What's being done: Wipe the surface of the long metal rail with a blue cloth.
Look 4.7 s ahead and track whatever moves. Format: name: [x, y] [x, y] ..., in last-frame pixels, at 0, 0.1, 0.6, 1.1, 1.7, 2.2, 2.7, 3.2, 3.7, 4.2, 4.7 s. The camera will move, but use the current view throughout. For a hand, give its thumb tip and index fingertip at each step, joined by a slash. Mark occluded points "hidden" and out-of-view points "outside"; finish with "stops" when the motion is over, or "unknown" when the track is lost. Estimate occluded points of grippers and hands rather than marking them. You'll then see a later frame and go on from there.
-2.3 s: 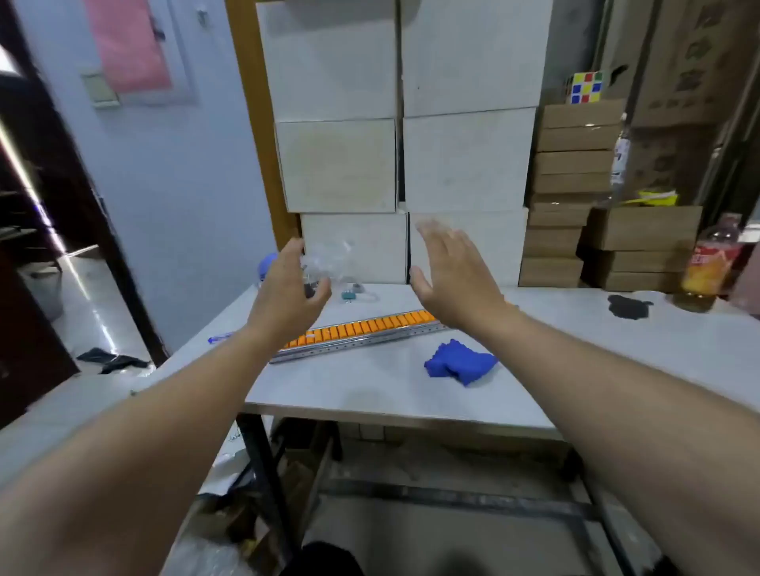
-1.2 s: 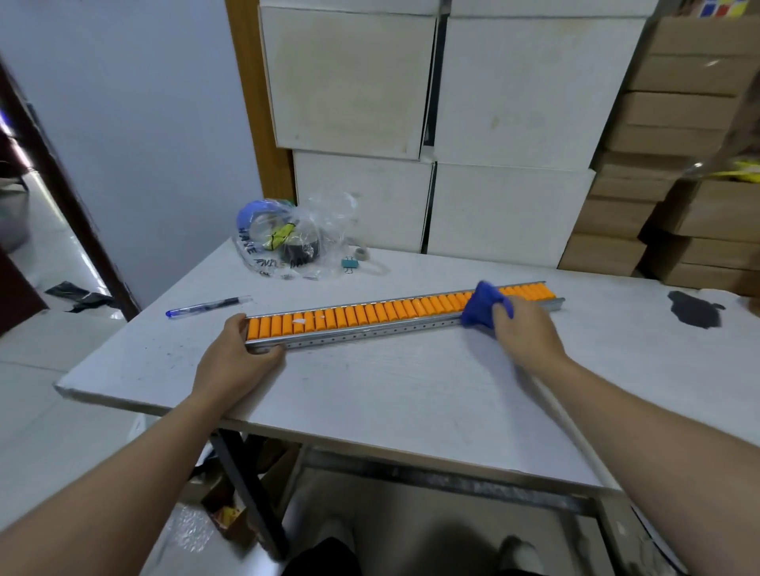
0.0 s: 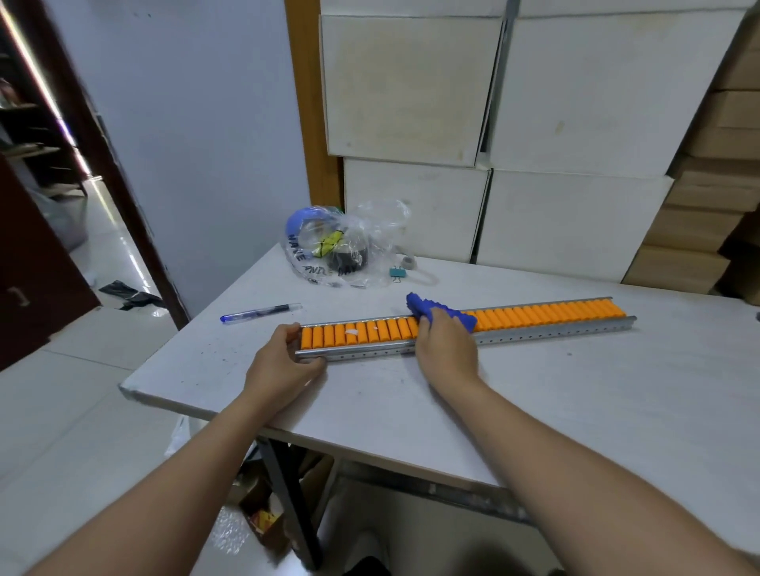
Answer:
blue cloth: [437, 312] [410, 313] [285, 332] [340, 314] [394, 362] [435, 357] [603, 262] [579, 297] [436, 306] [284, 314] [424, 358]
left hand: [326, 358]/[303, 323] [321, 360]/[301, 324] [283, 340]/[247, 306] [246, 358]/[231, 324] [381, 350]/[387, 346] [382, 370]/[392, 355] [343, 355]/[296, 306] [336, 357]/[293, 308] [321, 358]/[278, 307] [318, 353]/[250, 301] [325, 358]/[273, 303]
right hand: [426, 313]/[428, 316] [399, 316]/[402, 318] [277, 336]/[280, 346] [359, 302]/[344, 296] [400, 351]/[385, 350] [453, 344]/[446, 347] [616, 268]/[600, 282] [569, 303]/[572, 310] [431, 312]/[428, 326] [296, 318]/[302, 332] [432, 371]/[417, 368]

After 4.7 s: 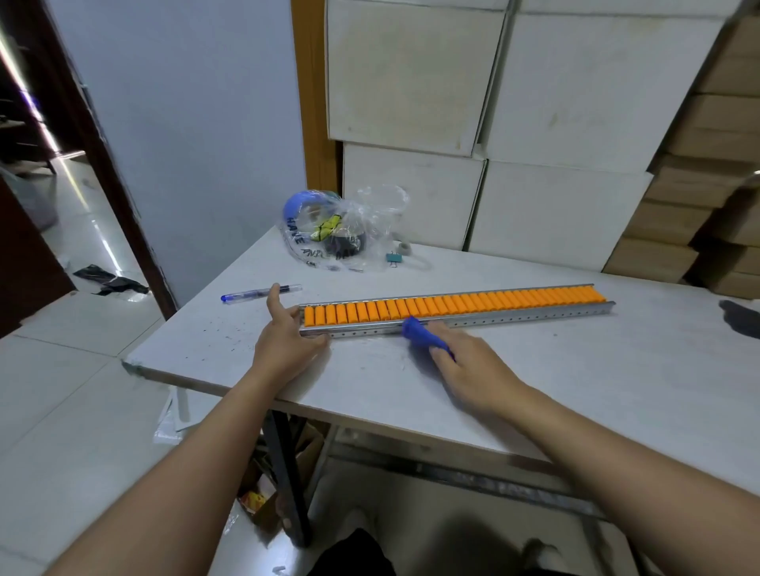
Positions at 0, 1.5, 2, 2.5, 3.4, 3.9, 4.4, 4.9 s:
blue cloth: [424, 336] [434, 370] [434, 370] [431, 351] [326, 305] [505, 291] [609, 272] [442, 367]
left hand: [329, 335]/[278, 282] [322, 339]/[285, 291] [323, 337]/[289, 291] [323, 337]/[292, 297] [322, 334]/[295, 299] [328, 334]/[302, 294] stops
right hand: [434, 346]/[419, 344] [515, 299]/[512, 288] [547, 285]/[555, 284] [448, 351]/[433, 347] [347, 323]/[331, 305] [520, 309]/[511, 296] [623, 289]/[620, 294] [477, 387]/[441, 367]

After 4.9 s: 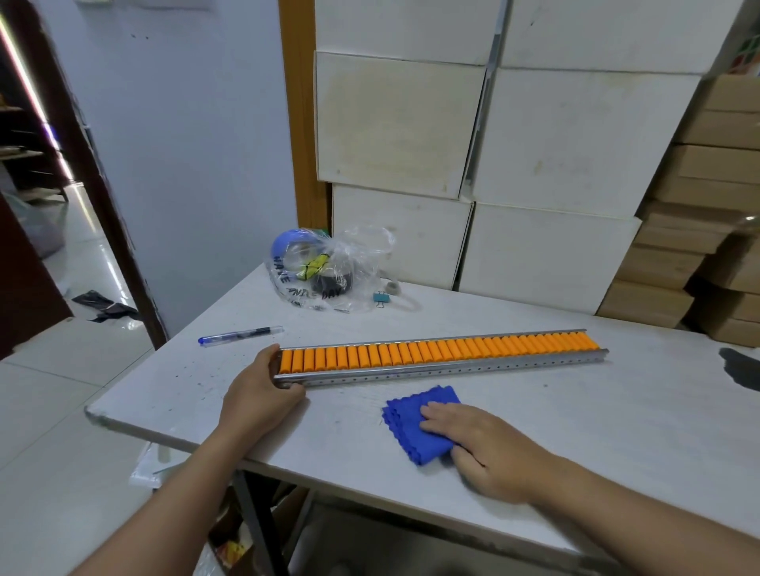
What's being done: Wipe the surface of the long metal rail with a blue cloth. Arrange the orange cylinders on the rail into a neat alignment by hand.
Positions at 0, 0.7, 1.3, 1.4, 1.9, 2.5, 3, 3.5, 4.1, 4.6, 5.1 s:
left hand: [300, 386]/[280, 343] [303, 385]/[261, 337] [300, 388]/[265, 341] [299, 387]/[267, 343] [301, 387]/[274, 342] [292, 391]/[288, 348] [296, 386]/[286, 345] [298, 389]/[285, 345] [332, 379]/[319, 335] [366, 374]/[359, 338] [365, 374]/[359, 337]
right hand: [456, 450]/[421, 423] [278, 382]/[284, 357] [481, 358]/[484, 341] [516, 352]/[523, 342] [516, 325]/[532, 324] [260, 391]/[262, 354] [342, 371]/[343, 350] [290, 380]/[295, 345] [375, 363]/[369, 332] [424, 368]/[420, 336] [424, 357]/[426, 325]

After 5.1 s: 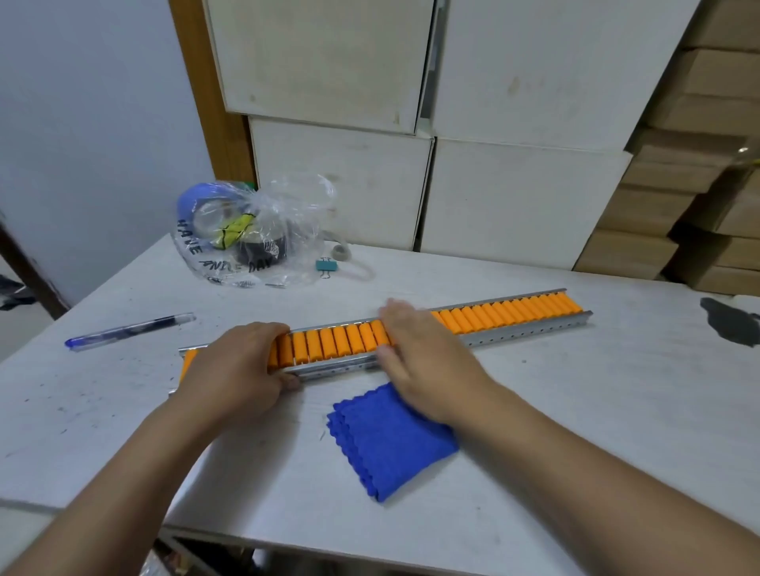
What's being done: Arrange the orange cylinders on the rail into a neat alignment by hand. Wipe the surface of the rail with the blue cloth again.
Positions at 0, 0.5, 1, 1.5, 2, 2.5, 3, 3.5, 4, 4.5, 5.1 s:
blue cloth: [389, 439] [389, 439] [389, 439] [389, 439] [389, 439] [389, 439] [389, 439] [388, 433] [386, 334] [168, 367] [452, 316]
left hand: [303, 369]/[294, 322] [302, 370]/[291, 322] [261, 393]/[266, 340] [426, 360]/[411, 301] [422, 357]/[410, 304] [421, 358]/[407, 305] [421, 357]/[408, 303] [293, 365]/[267, 310] [184, 400]/[111, 339] [173, 410]/[103, 341] [179, 404]/[136, 352]
right hand: [376, 344]/[378, 301] [385, 353]/[383, 310] [444, 342]/[439, 303] [415, 354]/[412, 311] [527, 324]/[523, 313] [434, 354]/[432, 314] [549, 311]/[555, 325] [394, 503]/[376, 407] [398, 308]/[392, 336] [184, 394]/[157, 373] [473, 344]/[446, 317]

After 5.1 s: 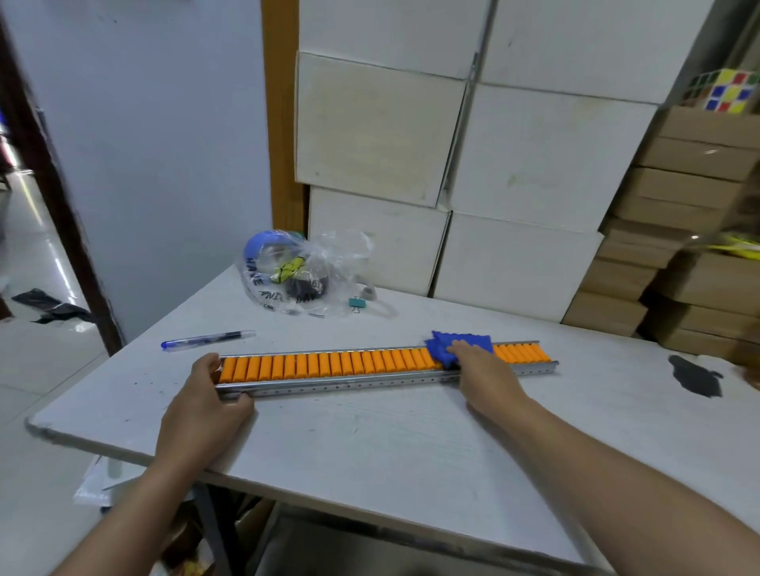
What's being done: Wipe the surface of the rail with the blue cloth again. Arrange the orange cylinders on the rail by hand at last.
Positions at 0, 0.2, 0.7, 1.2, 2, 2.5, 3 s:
blue cloth: [458, 348] [528, 345] [421, 401] [426, 443] stops
right hand: [474, 372]/[453, 350] [535, 368]/[519, 355] [422, 417]/[419, 406] [255, 396]/[270, 368] [420, 374]/[419, 340] [531, 351]/[541, 355] [518, 357]/[522, 359]

